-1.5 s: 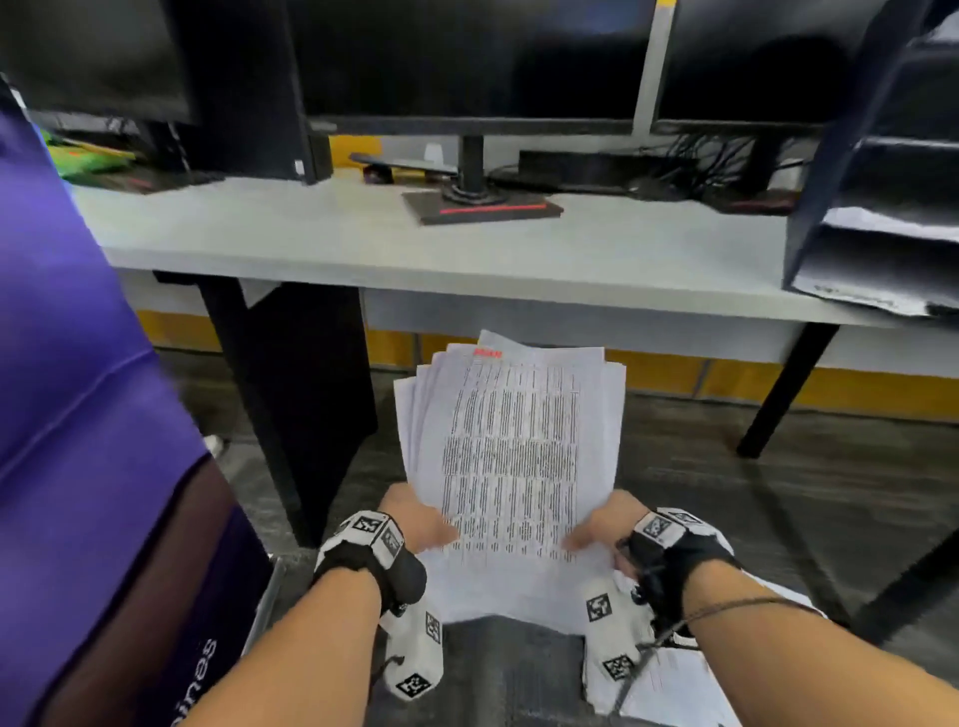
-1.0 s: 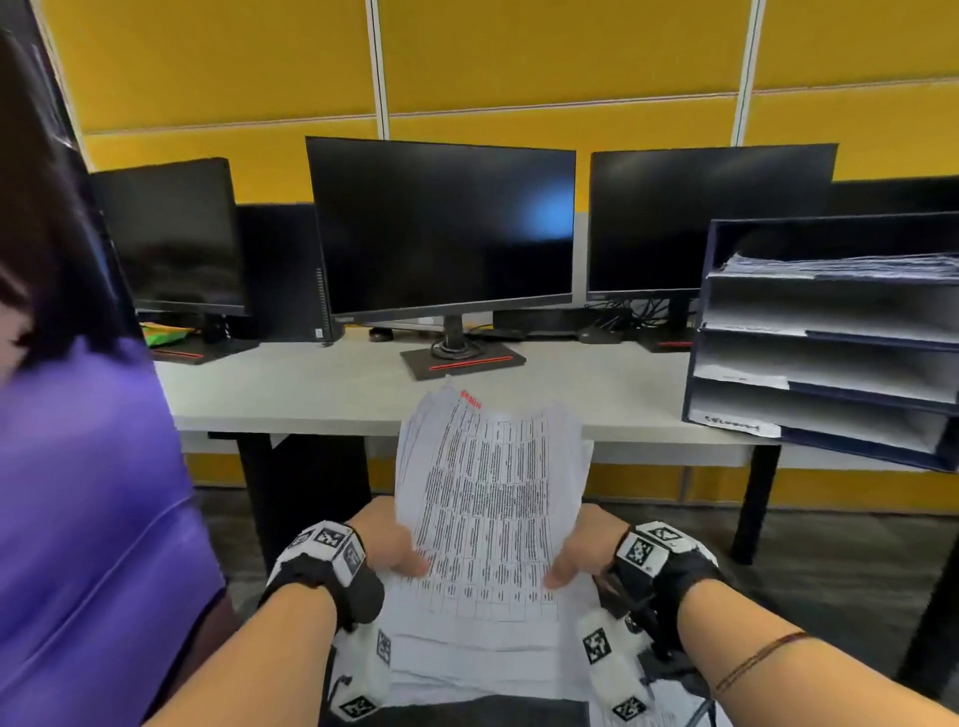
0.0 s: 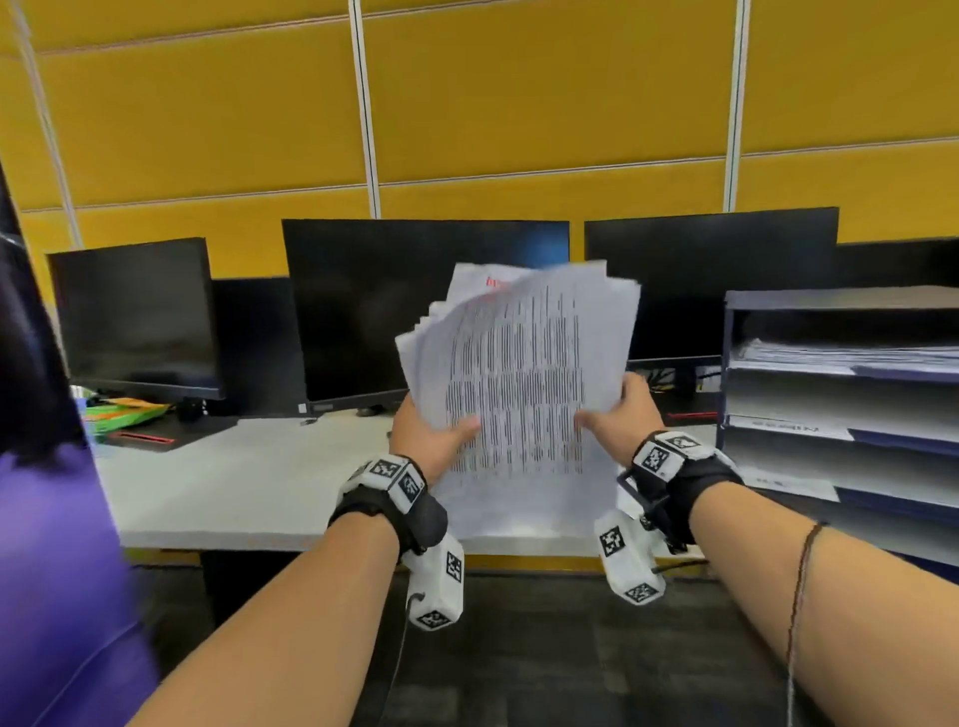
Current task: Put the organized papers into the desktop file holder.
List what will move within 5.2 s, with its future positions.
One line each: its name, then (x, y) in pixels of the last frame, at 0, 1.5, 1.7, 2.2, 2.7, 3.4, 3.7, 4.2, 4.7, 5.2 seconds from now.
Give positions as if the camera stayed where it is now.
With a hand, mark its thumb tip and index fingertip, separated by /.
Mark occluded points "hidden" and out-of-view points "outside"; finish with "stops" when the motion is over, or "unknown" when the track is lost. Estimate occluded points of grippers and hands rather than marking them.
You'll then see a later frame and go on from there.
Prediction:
paper stack marked ADMIN in red: (518, 402) (511, 409) (512, 388) (517, 404) (515, 412) (528, 418) (550, 419) (565, 405) (550, 410) (559, 410)
printed sheet marked ADMIN in black: hidden hidden hidden hidden (489, 307) (465, 324) (415, 387) (392, 388) (424, 335) (416, 327)
left hand: (487, 420)/(455, 393) (464, 346)/(446, 347) (454, 334)/(427, 333) (446, 304)/(441, 296) (397, 291)/(405, 296) (422, 350)/(412, 347) (360, 359)/(350, 367) (299, 340)/(299, 356) (386, 306)/(384, 320) (353, 311)/(359, 321)
right hand: (578, 413)/(605, 382) (556, 382)/(574, 345) (563, 368)/(579, 329) (573, 395)/(578, 364) (573, 396)/(577, 366) (591, 393)/(595, 367) (615, 392)/(622, 369) (635, 376)/(635, 354) (612, 378)/(618, 351) (624, 380)/(628, 350)

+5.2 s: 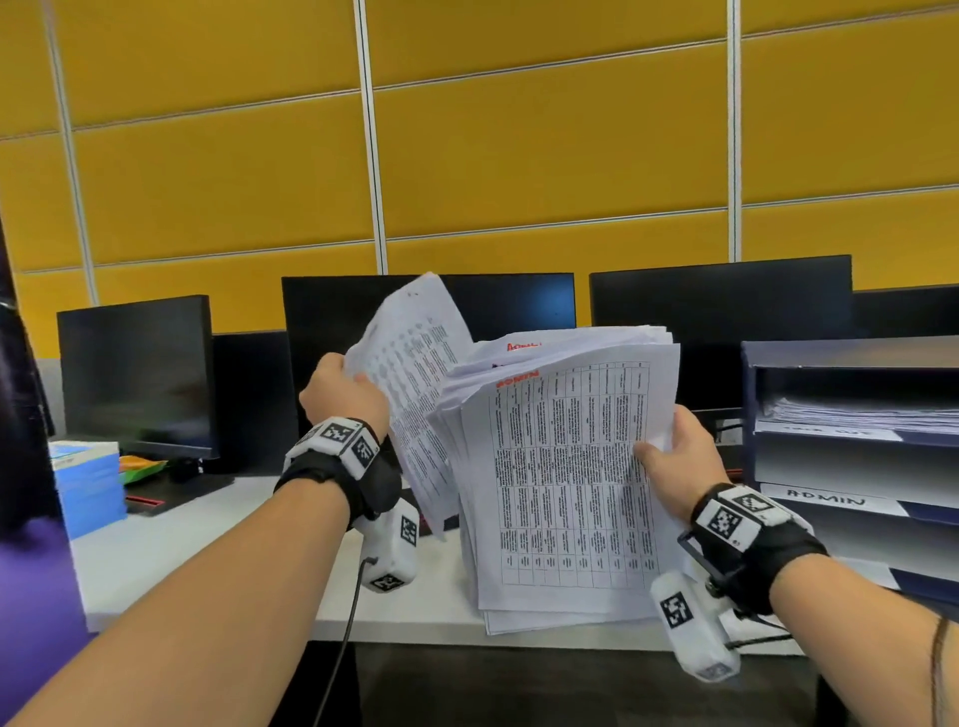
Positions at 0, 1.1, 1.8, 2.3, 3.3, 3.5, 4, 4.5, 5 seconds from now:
paper stack marked ADMIN in red: (569, 477) (572, 474) (547, 478) (561, 462) (538, 453) (535, 461) (533, 462) (528, 451) (527, 464)
printed sheet marked ADMIN in black: (414, 387) (427, 426) hidden hidden hidden hidden hidden hidden hidden
left hand: (348, 372)/(354, 382) (403, 387)/(405, 382) (420, 384)/(469, 406) (479, 461)/(473, 416) (479, 394)/(452, 383) (491, 400)/(446, 397) (479, 384)/(463, 398) (447, 365)/(451, 379) (466, 431)/(463, 436)
right hand: (640, 443)/(642, 410) (644, 437)/(645, 407) (619, 442)/(622, 415) (636, 437)/(640, 413) (578, 427)/(597, 387) (571, 426)/(594, 387) (579, 425)/(591, 386) (587, 418)/(599, 376) (566, 468)/(576, 432)

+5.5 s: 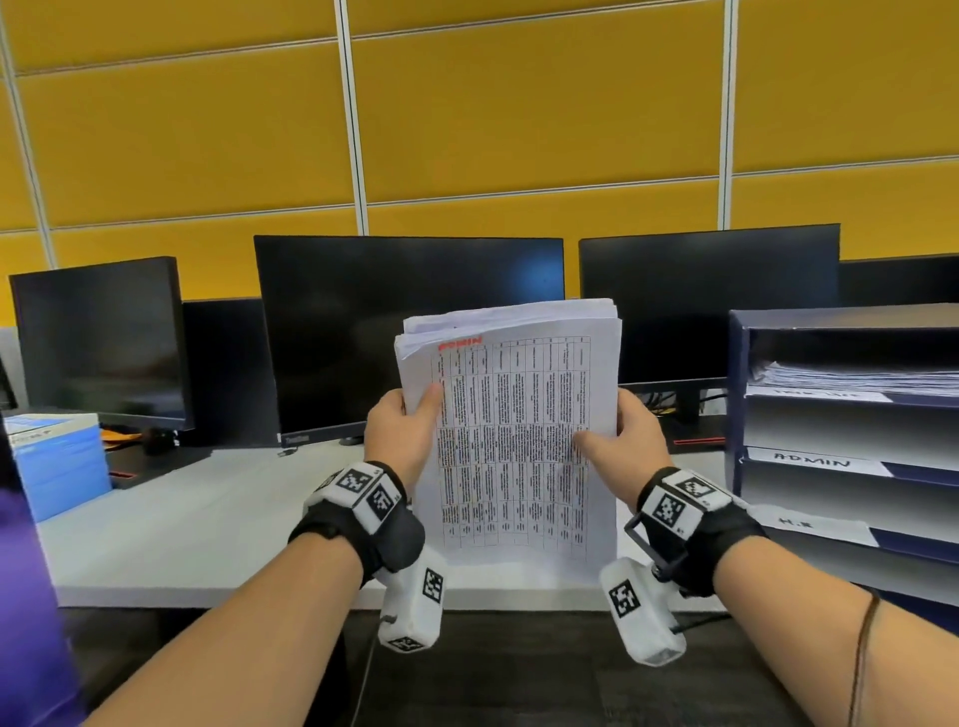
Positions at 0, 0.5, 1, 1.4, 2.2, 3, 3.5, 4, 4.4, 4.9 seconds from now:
paper stack marked ADMIN in red: (514, 441) (511, 435) (509, 437) (501, 419) (505, 435) (801, 462) outside outside outside (945, 500)
left hand: (433, 380)/(433, 395) (447, 408)/(435, 413) (440, 400)/(421, 404) (431, 368)/(427, 378) (431, 448)/(423, 446) (655, 450)/(626, 445) (851, 579)/(829, 595) (873, 544)/(792, 493) (860, 521)/(783, 459) (840, 431)/(776, 417)
right hand: (580, 431)/(584, 396) (559, 449)/(570, 400) (585, 444)/(596, 401) (578, 428)/(576, 388) (583, 477)/(590, 446) outside outside outside outside outside

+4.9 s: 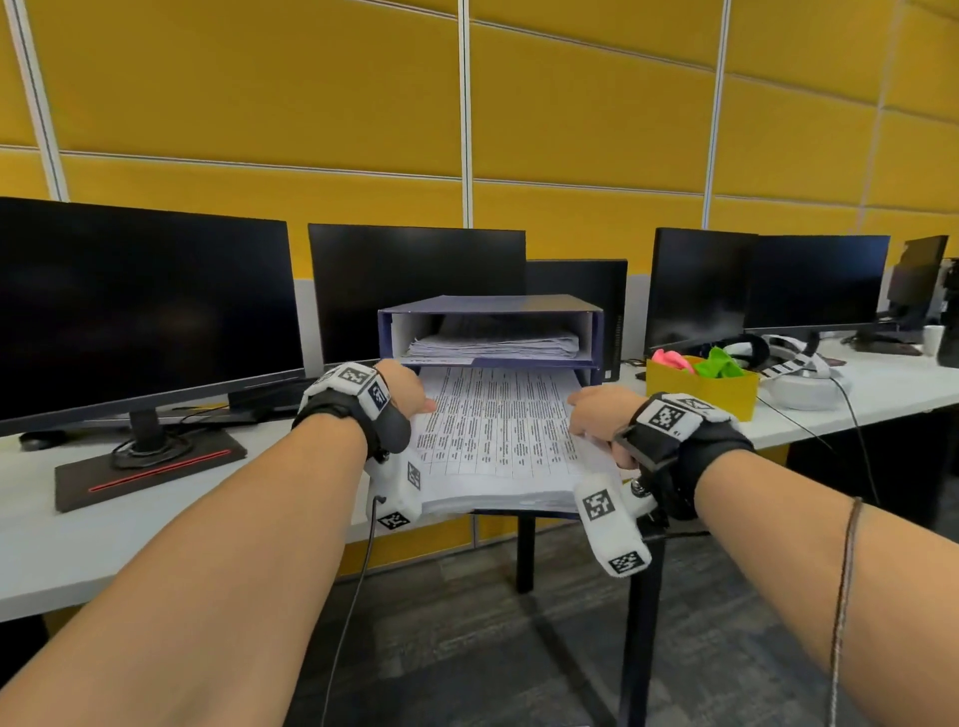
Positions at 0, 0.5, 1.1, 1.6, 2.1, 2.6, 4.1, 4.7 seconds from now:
paper stack marked ADMIN in red: (491, 427) (488, 416) (491, 406) (486, 404) (487, 399) (486, 396) (488, 388) (485, 388)
left hand: (436, 386)/(411, 380) (406, 412)/(390, 412) (422, 406)/(393, 415) (421, 393)/(406, 398) (424, 441)/(420, 408) (424, 417)/(416, 400) (411, 400)/(416, 395) (408, 406)/(414, 394)
right hand: (575, 428)/(575, 417) (569, 404)/(567, 407) (538, 462)/(535, 411) (534, 445)/(537, 409) (528, 432)/(540, 398) (530, 423)/(543, 406) (559, 408)/(550, 405) (563, 405)/(552, 400)

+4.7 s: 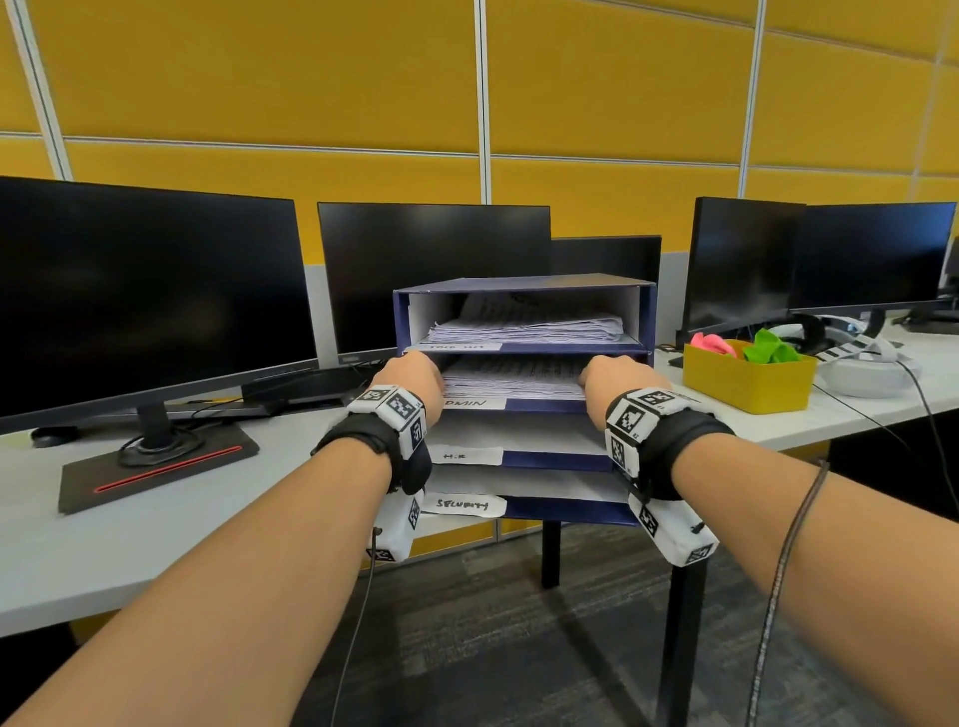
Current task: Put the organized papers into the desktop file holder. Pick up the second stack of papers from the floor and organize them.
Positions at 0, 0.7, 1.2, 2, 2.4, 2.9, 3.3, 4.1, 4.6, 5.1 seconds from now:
left hand: (428, 399)/(434, 385) (315, 464)/(324, 473) (265, 622)/(270, 625) outside outside outside outside outside outside outside
right hand: (604, 396)/(590, 391) (610, 486)/(578, 471) (456, 608)/(438, 610) outside outside outside outside outside outside outside

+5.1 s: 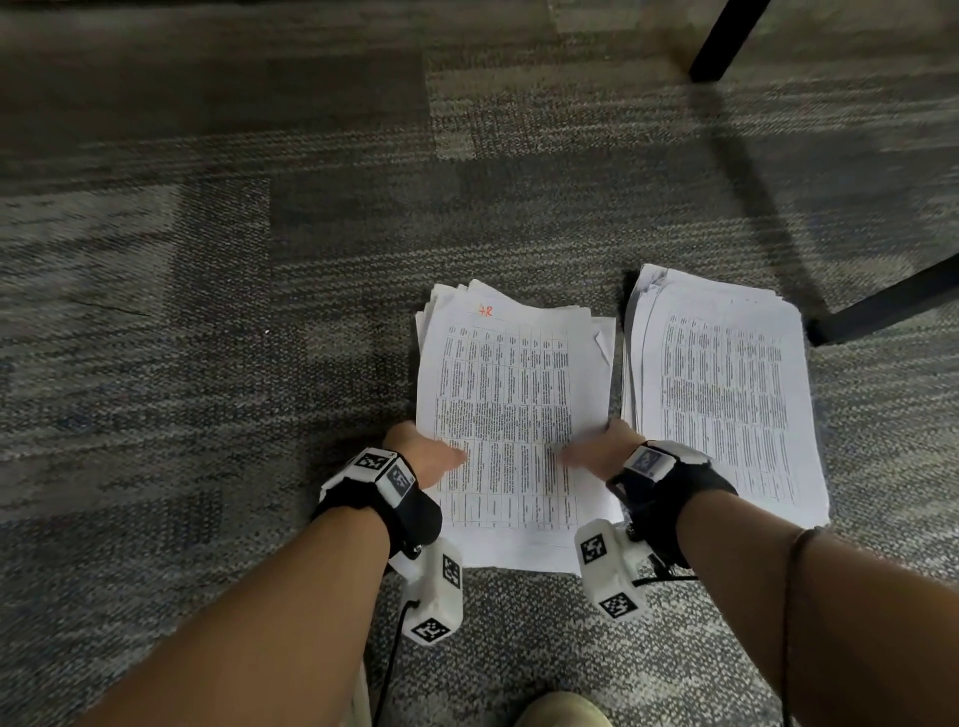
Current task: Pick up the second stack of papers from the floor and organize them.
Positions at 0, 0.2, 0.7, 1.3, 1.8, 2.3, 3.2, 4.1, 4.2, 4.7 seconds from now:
paper stack marked HR in red: (514, 427) (513, 431) (536, 387) hidden hidden hidden hidden hidden hidden hidden
left hand: (462, 447)/(429, 443) (452, 450)/(440, 434) (406, 399)/(396, 383) unknown
right hand: (557, 453)/(591, 445) (559, 448)/(587, 447) (580, 427)/(599, 415) unknown

